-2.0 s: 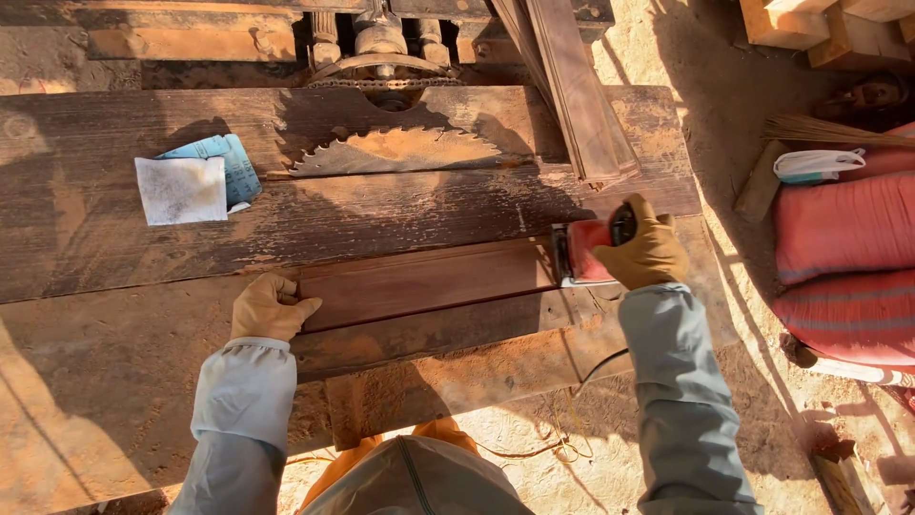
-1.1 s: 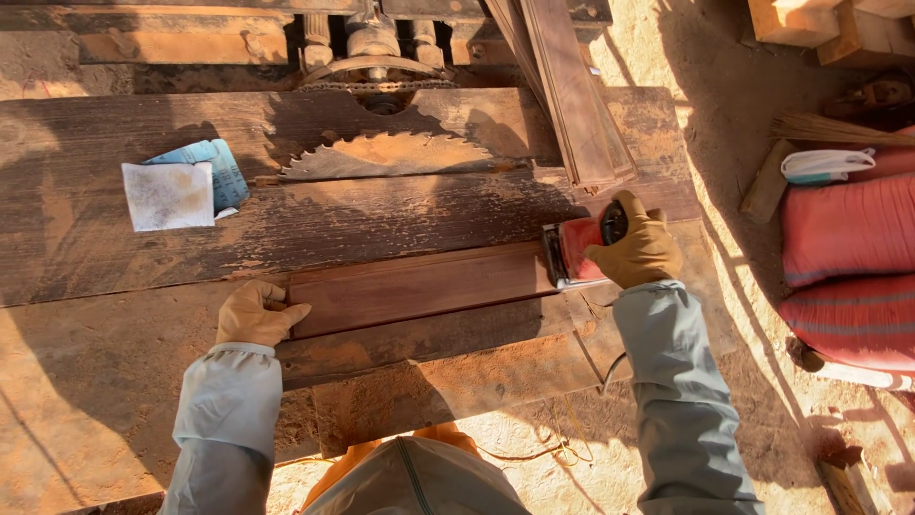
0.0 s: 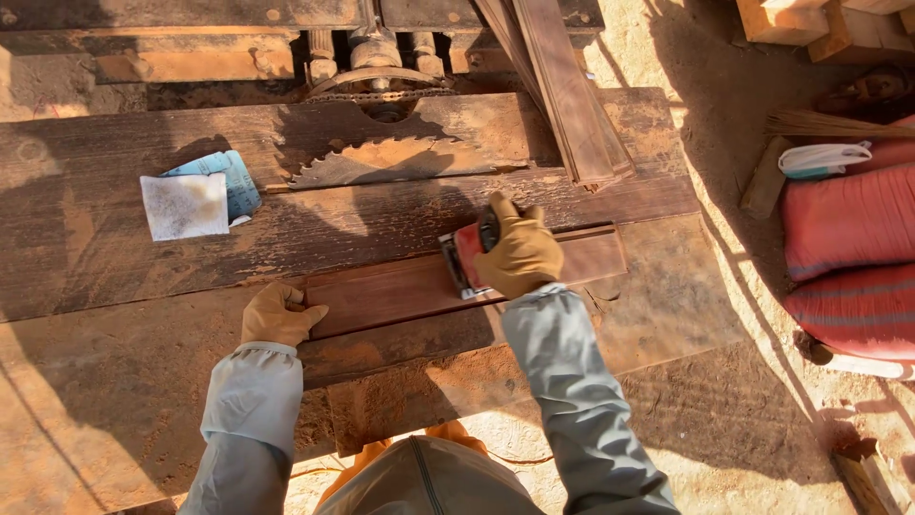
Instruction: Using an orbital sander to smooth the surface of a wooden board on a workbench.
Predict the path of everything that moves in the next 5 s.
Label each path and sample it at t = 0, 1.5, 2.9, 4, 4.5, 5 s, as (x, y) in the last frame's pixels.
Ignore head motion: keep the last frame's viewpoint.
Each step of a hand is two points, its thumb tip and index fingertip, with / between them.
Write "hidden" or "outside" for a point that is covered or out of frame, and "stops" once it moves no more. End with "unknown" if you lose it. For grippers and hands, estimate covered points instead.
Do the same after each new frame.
red and black orbital sander: (478, 255) (621, 221) (372, 286) (628, 239) (641, 228) (578, 243)
right hand: (483, 258)/(494, 203) (622, 224)/(644, 172) (364, 272)/(386, 223) (627, 241)/(652, 194) (643, 231)/(672, 184) (581, 249)/(603, 191)

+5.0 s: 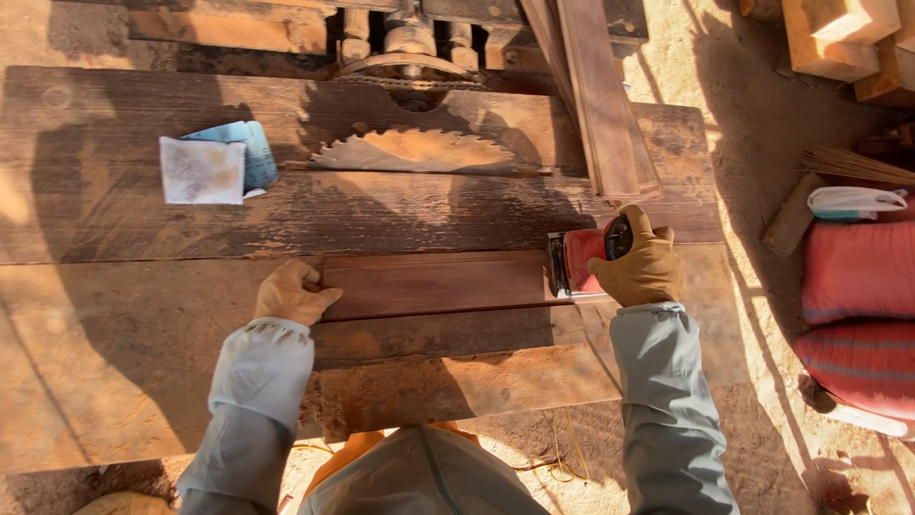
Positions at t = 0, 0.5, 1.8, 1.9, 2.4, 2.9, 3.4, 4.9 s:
red and black orbital sander: (589, 259) (492, 265) (574, 262) (603, 262) (672, 258) (585, 253) (459, 267) (639, 263)
right hand: (591, 265)/(624, 210) (498, 276)/(517, 214) (585, 277)/(607, 215) (614, 277)/(637, 218) (676, 263)/(717, 215) (589, 260)/(614, 203) (470, 281)/(488, 214) (645, 269)/(669, 219)

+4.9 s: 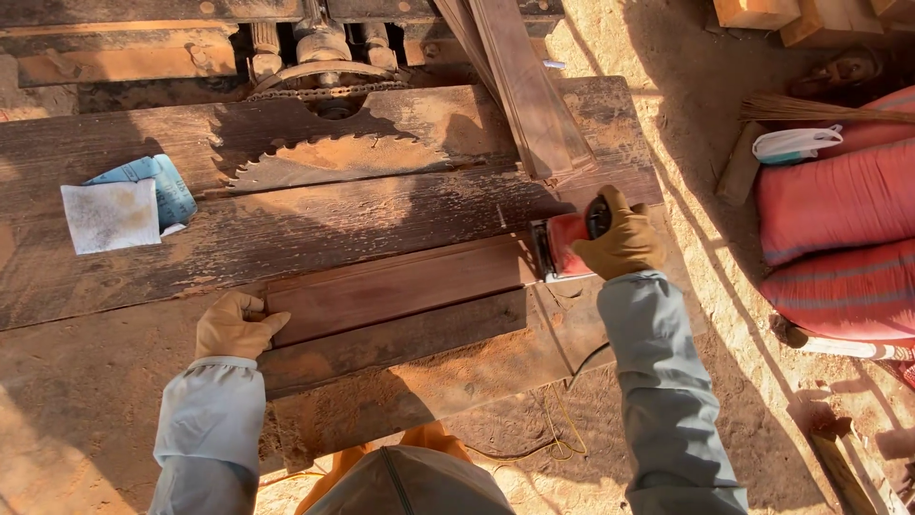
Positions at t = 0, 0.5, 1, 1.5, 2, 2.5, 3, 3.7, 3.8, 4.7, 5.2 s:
red and black orbital sander: (573, 242) (590, 233) (597, 231) (587, 232) (548, 236) (595, 225) (499, 242) (360, 274) (339, 281) (531, 238) (599, 222)
right hand: (578, 247)/(594, 194) (592, 236)/(616, 184) (601, 238)/(624, 184) (593, 238)/(612, 186) (558, 242)/(567, 190) (598, 231)/(624, 175) (505, 248)/(518, 187) (351, 268)/(373, 217) (322, 266)/(347, 215) (546, 246)/(553, 187) (601, 226)/(622, 173)

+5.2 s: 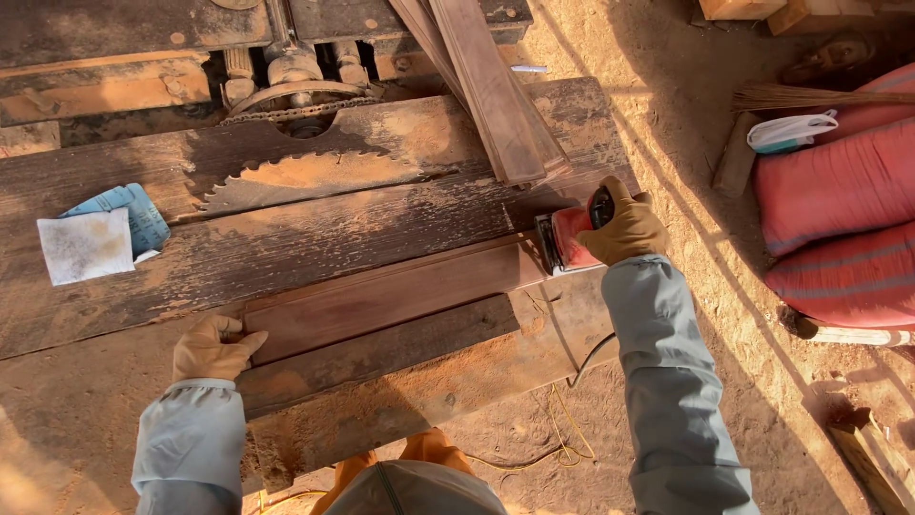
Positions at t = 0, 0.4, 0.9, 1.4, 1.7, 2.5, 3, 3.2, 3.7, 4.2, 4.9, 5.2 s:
red and black orbital sander: (578, 235) (568, 238) (529, 253) (416, 271) (334, 288) (368, 279) (530, 251) (555, 248) (573, 243) (550, 249) (508, 259) (477, 269)
right hand: (579, 238)/(598, 184) (573, 242)/(591, 186) (535, 257)/(553, 198) (421, 280)/(435, 211) (339, 297)/(355, 219) (352, 262)/(386, 212) (543, 257)/(547, 201) (562, 250)/(574, 198) (575, 246)/(600, 192) (554, 251)/(579, 193) (511, 263)/(533, 204) (481, 272)/(502, 206)

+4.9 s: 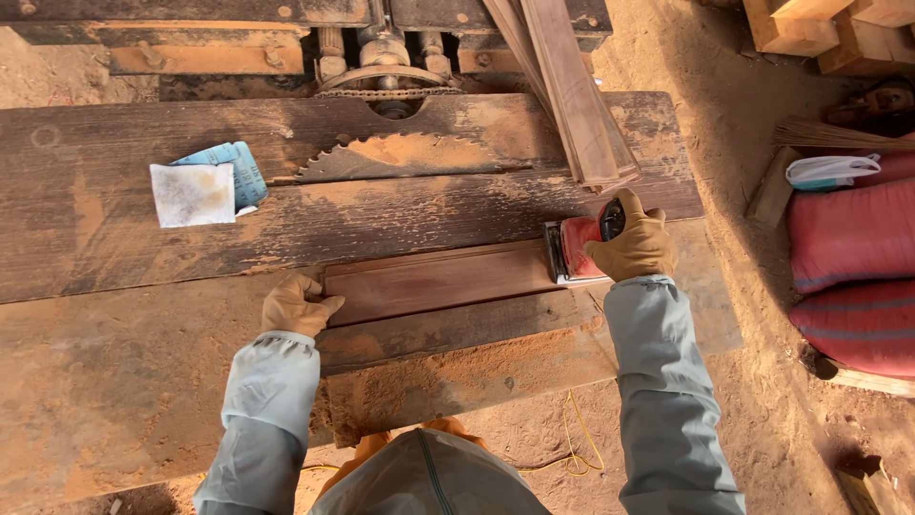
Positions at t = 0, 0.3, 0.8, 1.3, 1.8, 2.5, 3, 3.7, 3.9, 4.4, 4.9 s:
red and black orbital sander: (585, 246) (559, 252) (501, 262) (439, 272) (372, 282) (346, 283) (395, 274) (550, 256) (584, 253) (631, 245) (581, 252)
left hand: (342, 299)/(318, 295) (338, 299)/(314, 295) (336, 297)/(312, 292) (331, 298)/(308, 294) (331, 299)/(307, 293) (328, 301)/(306, 294) (321, 301)/(301, 296) (323, 305)/(302, 301) (321, 307)/(301, 301) (318, 310)/(295, 305) (314, 309)/(290, 304)
right hand: (589, 249)/(615, 195) (563, 255)/(589, 195) (501, 266)/(525, 206) (439, 275)/(463, 212) (376, 281)/(395, 218) (328, 266)/(365, 216) (385, 252)/(414, 206) (556, 259)/(575, 206) (588, 253)/(607, 211) (630, 245)/(664, 203) (585, 252)/(609, 205)

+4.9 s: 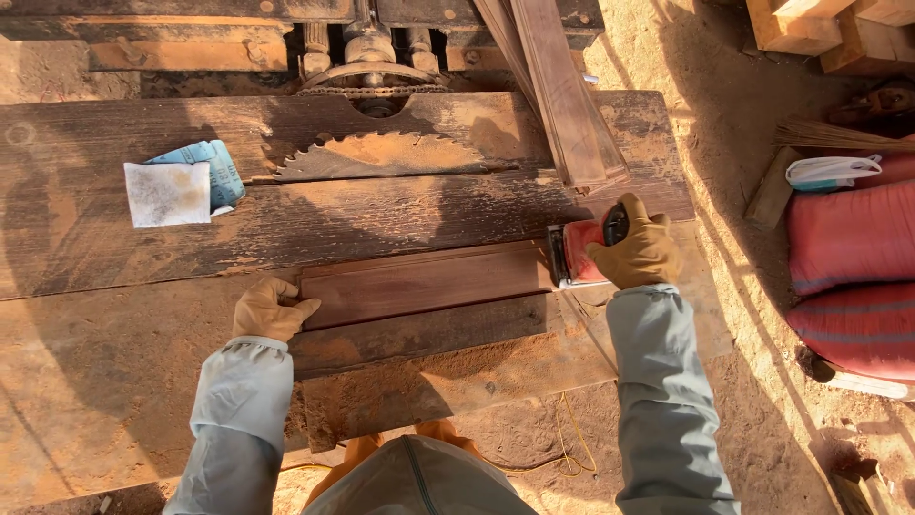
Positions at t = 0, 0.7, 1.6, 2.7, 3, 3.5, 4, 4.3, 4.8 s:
red and black orbital sander: (588, 249) (450, 270) (328, 280) (578, 242) (626, 237) (601, 240) (503, 251) (408, 266) (311, 279)
left hand: (318, 303)/(294, 297) (323, 296)/(300, 290) (320, 296)/(309, 290) (319, 296)/(307, 289) (316, 298)/(305, 291) (312, 298)/(301, 291) (320, 292)/(306, 284) stops
right hand: (592, 248)/(617, 201) (448, 272)/(474, 213) (322, 269)/(351, 212) (580, 237)/(604, 197) (624, 233)/(657, 192) (600, 239)/(632, 193) (498, 252)/(526, 199) (410, 271)/(433, 212) (311, 262)/(346, 202)

